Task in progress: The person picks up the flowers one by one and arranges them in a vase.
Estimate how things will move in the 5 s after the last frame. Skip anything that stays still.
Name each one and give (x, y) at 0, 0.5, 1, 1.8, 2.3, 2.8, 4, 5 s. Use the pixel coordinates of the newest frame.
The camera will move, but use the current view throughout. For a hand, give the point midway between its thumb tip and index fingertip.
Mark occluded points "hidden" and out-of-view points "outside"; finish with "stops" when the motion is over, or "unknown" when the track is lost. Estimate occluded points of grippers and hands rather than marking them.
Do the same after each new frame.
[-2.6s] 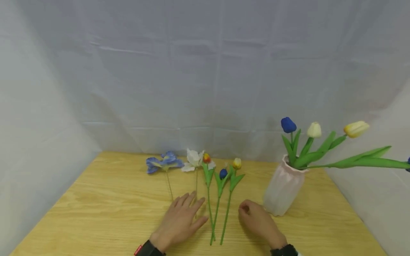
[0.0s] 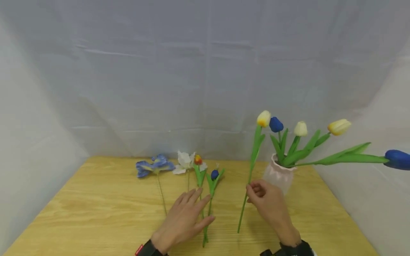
yellow and cream tulip: (254, 158) (286, 145) (332, 130) (370, 125) (337, 129) (340, 150) (299, 147) (299, 147)
left hand: (207, 204) (219, 202) (227, 200) (235, 200) (231, 202) unknown
right hand: (240, 186) (266, 174) (295, 160) (314, 147) (293, 158) (283, 169) (231, 203) (208, 203)

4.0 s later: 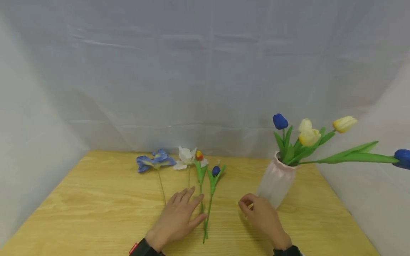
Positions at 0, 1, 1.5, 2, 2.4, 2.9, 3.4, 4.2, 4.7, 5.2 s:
blue tulip: (212, 192) (212, 192) (214, 193) (217, 194) (224, 176) (243, 165) (268, 159) (349, 153) (358, 153) (323, 148)
left hand: (200, 203) (184, 204) (182, 204) (181, 205) (184, 204) (195, 200) (205, 199) (228, 195) (230, 197) (226, 199)
right hand: (232, 200) (209, 200) (209, 202) (212, 203) (218, 187) (231, 176) (249, 172) (305, 159) (313, 157) (291, 159)

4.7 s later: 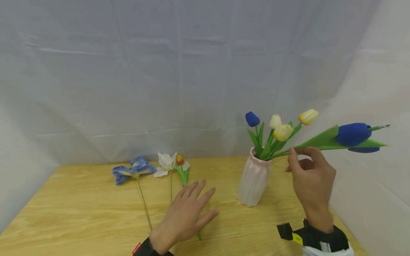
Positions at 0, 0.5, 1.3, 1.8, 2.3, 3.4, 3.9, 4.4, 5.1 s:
blue tulip: (318, 143) (291, 141) (278, 148) stops
orange and yellow tulip: (185, 183) (185, 183) (185, 183) (185, 183) (185, 183) (188, 188) (201, 169) (227, 142) (299, 123)
left hand: (211, 198) (207, 200) (200, 201) (184, 204) (169, 208) unknown
right hand: (283, 151) (264, 154) (242, 175) (211, 196) (193, 198) (187, 196) (201, 184) (220, 167) (265, 148)

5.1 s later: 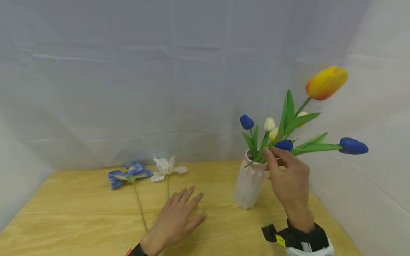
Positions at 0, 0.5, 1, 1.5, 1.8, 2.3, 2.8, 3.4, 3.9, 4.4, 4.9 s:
orange and yellow tulip: (290, 124) (314, 121) (297, 131) (301, 147) (296, 151) stops
left hand: (199, 202) (201, 202) (199, 204) (195, 206) (193, 206) (179, 208) (165, 211) unknown
right hand: (259, 150) (270, 147) (258, 155) (252, 163) (245, 176) (213, 196) (198, 203) (183, 201) (167, 200) (164, 197) (163, 203)

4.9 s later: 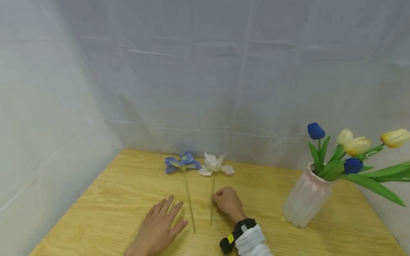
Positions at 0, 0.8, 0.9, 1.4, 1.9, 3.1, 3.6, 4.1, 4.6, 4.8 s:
white iris: (214, 174) (246, 146) (256, 144) (304, 139) (366, 139) (407, 125) (357, 155) (347, 162) stops
right hand: (209, 197) (234, 179) (241, 178) (278, 174) (315, 171) (336, 158) (320, 173) (288, 194) (264, 202) (257, 203)

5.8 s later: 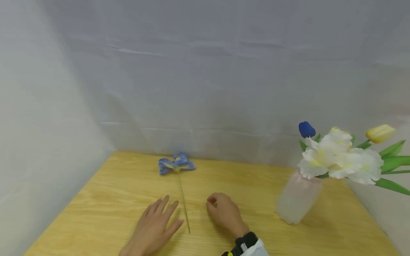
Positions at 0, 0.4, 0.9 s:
left hand: (177, 208) (167, 212) (161, 215)
right hand: (202, 200) (188, 199) (178, 196)

